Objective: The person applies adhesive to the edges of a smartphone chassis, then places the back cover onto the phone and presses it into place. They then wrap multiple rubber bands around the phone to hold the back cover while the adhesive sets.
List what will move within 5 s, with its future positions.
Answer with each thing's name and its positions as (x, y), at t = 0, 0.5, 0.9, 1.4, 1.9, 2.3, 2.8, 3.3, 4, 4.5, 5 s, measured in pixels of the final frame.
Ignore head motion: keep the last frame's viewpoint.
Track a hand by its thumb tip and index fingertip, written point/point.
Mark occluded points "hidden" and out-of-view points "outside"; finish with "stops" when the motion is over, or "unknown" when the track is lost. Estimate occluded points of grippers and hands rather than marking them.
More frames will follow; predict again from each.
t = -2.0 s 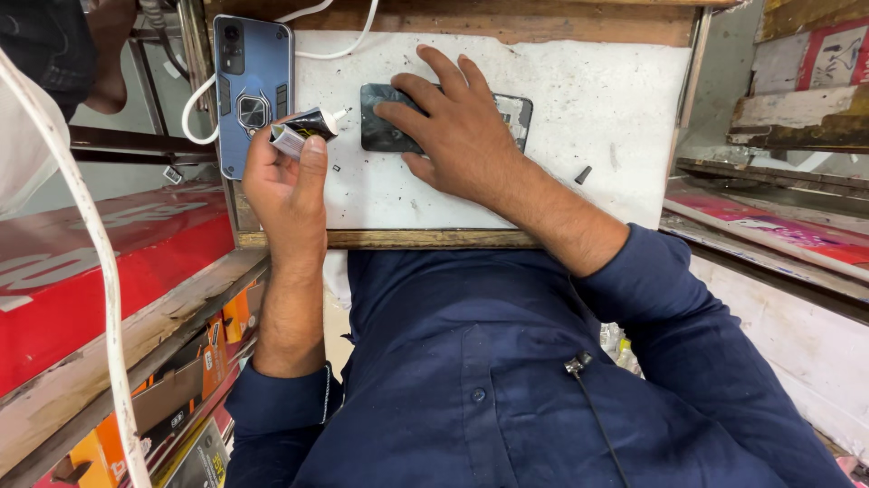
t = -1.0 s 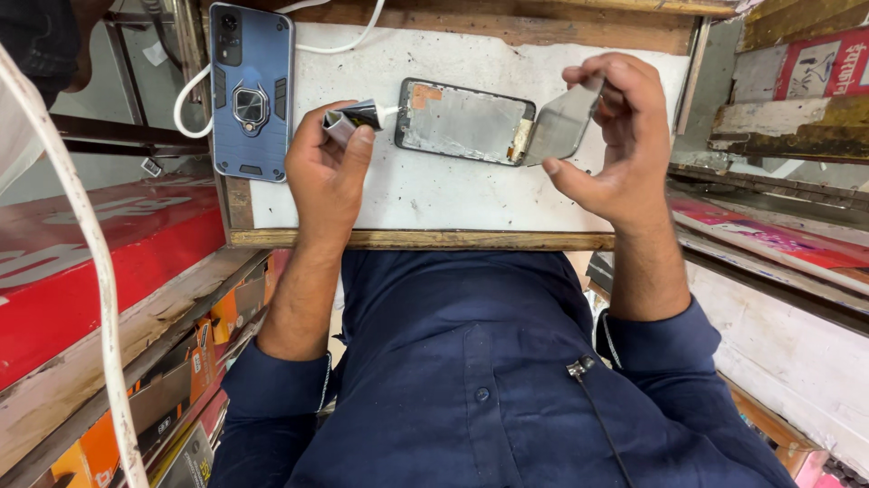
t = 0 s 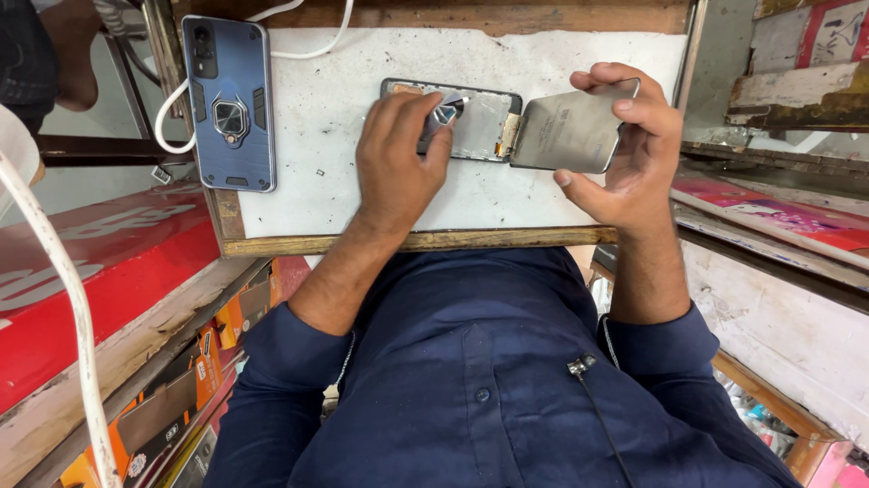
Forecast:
black and silver glue tube: (444, 113) (454, 103) (449, 99) (424, 95) (390, 90) (361, 84) (344, 97) (299, 94) (429, 131) (421, 130) (404, 133)
phone panel with black front and silver back: (570, 130) (572, 128) (566, 127) (566, 126) (562, 124) (559, 122) stops
left hand: (444, 127)/(434, 97) (452, 119)/(443, 89) (449, 113)/(436, 87) (428, 103)/(412, 85) (395, 95)/(376, 85) (368, 91)/(345, 81) (352, 104)/(328, 99) (311, 106)/(288, 79) (436, 147)/(424, 124) (427, 146)/(414, 122) (407, 147)/(395, 122)
right hand: (555, 168)/(618, 105) (550, 167)/(617, 102) (547, 168)/(611, 103) (547, 164)/(609, 101) (543, 162)/(602, 102) (541, 160)/(597, 99) (536, 162)/(588, 101) (540, 161)/(591, 100) stops

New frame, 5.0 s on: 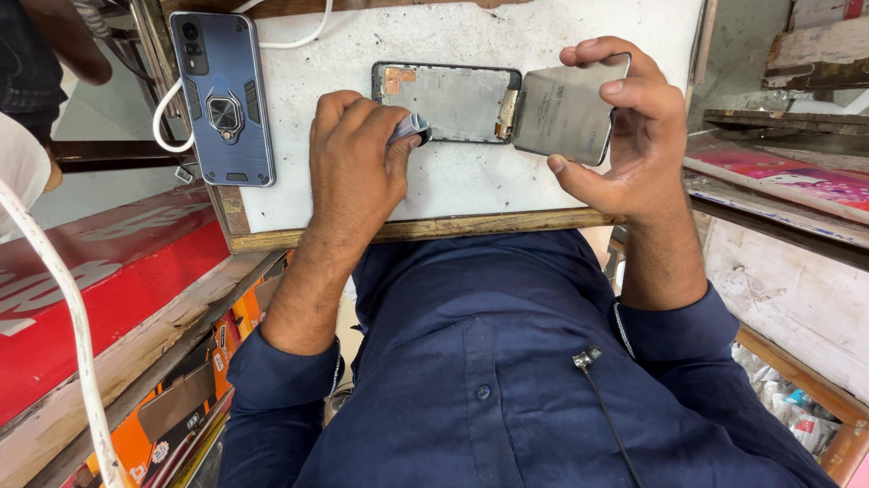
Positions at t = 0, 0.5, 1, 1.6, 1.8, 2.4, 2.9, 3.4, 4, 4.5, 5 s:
black and silver glue tube: (411, 127) (381, 131) (357, 129) (359, 107) (307, 112) (276, 147) stops
phone panel with black front and silver back: (568, 113) (539, 125) (521, 133) (517, 135) (530, 124) (499, 146) (513, 158) (554, 135) (556, 123) (563, 100) (562, 98)
left hand: (416, 141)/(404, 116) (386, 143)/(374, 120) (354, 140)/(348, 114) (356, 121)/(344, 95) (317, 120)/(295, 91) (443, 157)/(428, 107) (515, 158)/(526, 100) (523, 152)/(539, 94) (528, 148)/(554, 79) (527, 145)/(557, 66) (526, 145)/(552, 60)
right hand: (553, 154)/(608, 91) (549, 154)/(604, 93) (548, 155)/(602, 90) (546, 155)/(601, 94) (548, 155)/(602, 94) (561, 147)/(625, 86) (555, 163)/(623, 105) (621, 121)/(666, 56) (617, 111)/(655, 44) (635, 99)/(678, 37) (636, 97)/(664, 43)

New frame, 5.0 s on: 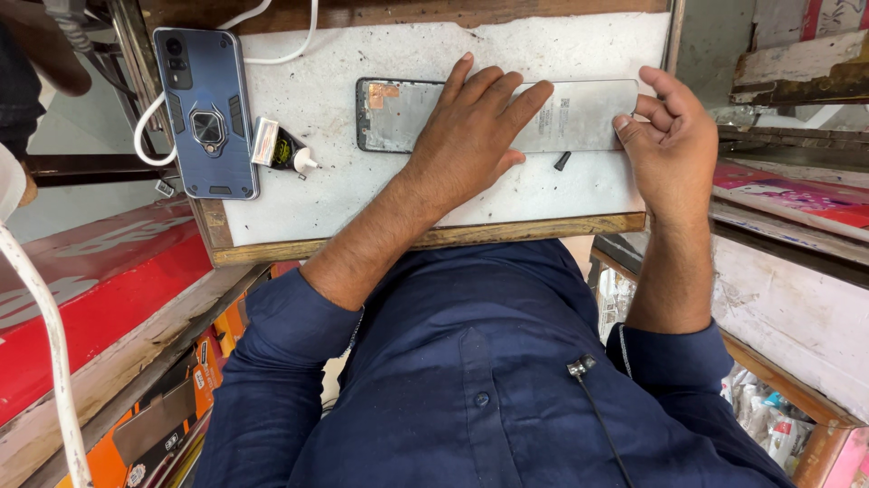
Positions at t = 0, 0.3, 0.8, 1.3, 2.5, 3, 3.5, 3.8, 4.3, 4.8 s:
black and silver glue tube: (282, 149) (282, 149) (282, 149) (308, 155) (431, 196) (432, 195) (440, 190) (442, 195) (449, 189) (452, 187)
small black glue cap: (562, 161) (562, 161) (562, 161) (586, 175) (508, 168) (503, 177) (509, 176) (493, 191) (497, 187) (502, 185)
phone panel with black front and silver back: (566, 117) (566, 115) (585, 126) stops
left hand: (520, 161)/(546, 83) (518, 161)/(538, 79) (467, 141)/(448, 60) (307, 167)/(290, 131) (441, 195)/(444, 171) (439, 194)/(443, 172) (444, 190)/(450, 172) (449, 196)/(452, 178) (459, 192)/(456, 173) (462, 190)/(459, 170)
right hand: (622, 120)/(647, 72) (624, 119)/(646, 77) (617, 146)/(618, 128) (567, 174)/(578, 166) (521, 174)/(499, 163) (516, 180)/(495, 173) (520, 181)/(502, 171) (486, 199)/(485, 184) (491, 198)/(492, 178) (493, 196)/(490, 171)

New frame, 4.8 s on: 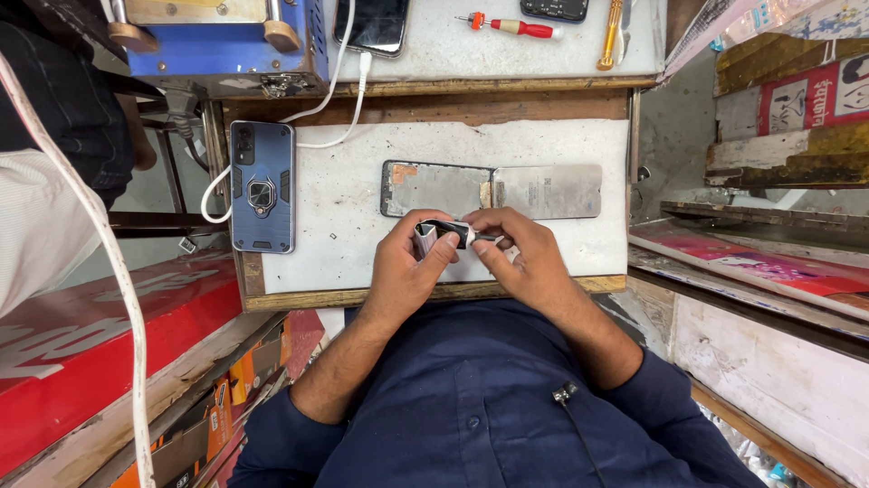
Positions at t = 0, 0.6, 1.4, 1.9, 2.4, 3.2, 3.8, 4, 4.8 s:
black and silver glue tube: (444, 235) (442, 236) (649, 24) (648, 39) stops
left hand: (453, 239)/(451, 224) (451, 240)/(448, 224) (412, 233)/(403, 205) (374, 228)/(370, 210) (369, 222)/(365, 202) (369, 212)/(364, 197) (325, 219)/(323, 223) (371, 220)/(368, 204) (299, 209)/(267, 184)
right hand: (478, 245)/(476, 225) (471, 249)/(470, 230) (681, 27)/(689, 6) (574, 166)/(585, 129) (536, 226)/(526, 179) (532, 231)/(526, 188) (538, 228)/(528, 193) stops

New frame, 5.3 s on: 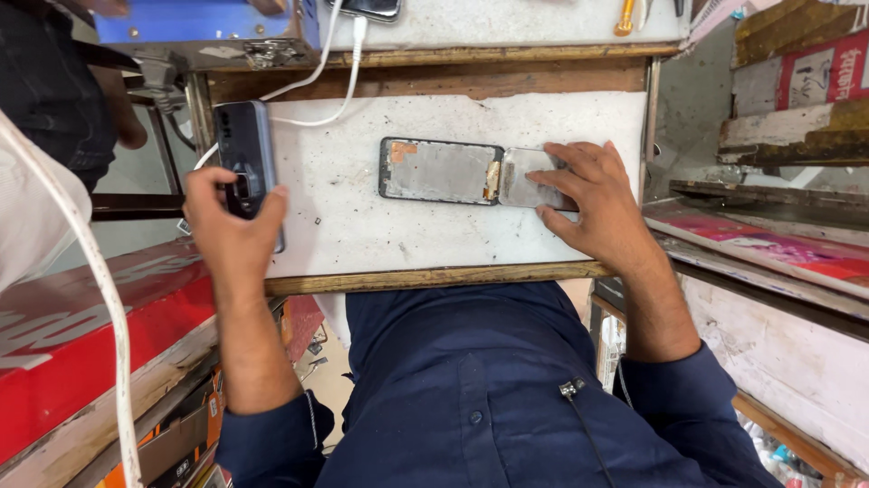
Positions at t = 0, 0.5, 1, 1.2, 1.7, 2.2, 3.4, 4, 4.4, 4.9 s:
phone panel with black front and silver back: (554, 180) (551, 178) (552, 177) (552, 179) (554, 175) (554, 175) (554, 175) (562, 172) (571, 167) (571, 170)
phone in blue ring case: (248, 175) (224, 169) (254, 167) (258, 164) stops
left hand: (283, 191)/(235, 172) (195, 177)/(211, 159) (284, 184)/(236, 158) (297, 186)/(253, 160) (313, 191)/(290, 178) (421, 216)/(416, 189) (505, 217)/(546, 157) (514, 212)/(536, 172) (522, 211)/(539, 168) (525, 210)/(536, 161)
right hand: (543, 213)/(534, 179) (542, 212)/(533, 180) (540, 211)/(531, 178) (541, 212)/(532, 180) (539, 206)/(538, 193) (539, 206)/(541, 195) (622, 210)/(621, 181) (623, 202)/(654, 163) (596, 178)/(602, 149) (593, 181)/(584, 163)

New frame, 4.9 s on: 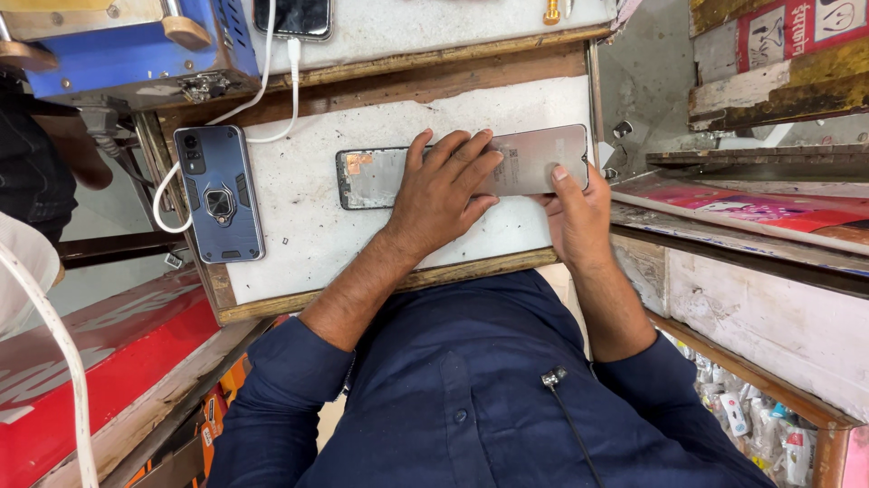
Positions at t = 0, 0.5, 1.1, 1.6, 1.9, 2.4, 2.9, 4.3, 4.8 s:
phone panel with black front and silver back: (530, 161) (528, 160) (524, 165) (526, 166) (522, 165) (507, 168) (413, 185) (400, 177) (402, 177)
left hand: (495, 206)/(498, 157) (496, 205)/(500, 154) (502, 207)/(499, 156) (502, 209)/(503, 155) (500, 209)/(501, 156) (495, 222)/(493, 152) (404, 244)/(394, 184) (377, 220)/(391, 174) (377, 221)/(393, 175)
right hand: (556, 169)/(546, 152) (545, 162)/(532, 148) (544, 170)/(529, 170) (547, 171)/(533, 172) (529, 177)/(533, 146) (501, 210)/(513, 124) (426, 216)/(393, 134) (470, 208)/(463, 178) (466, 212)/(460, 189)

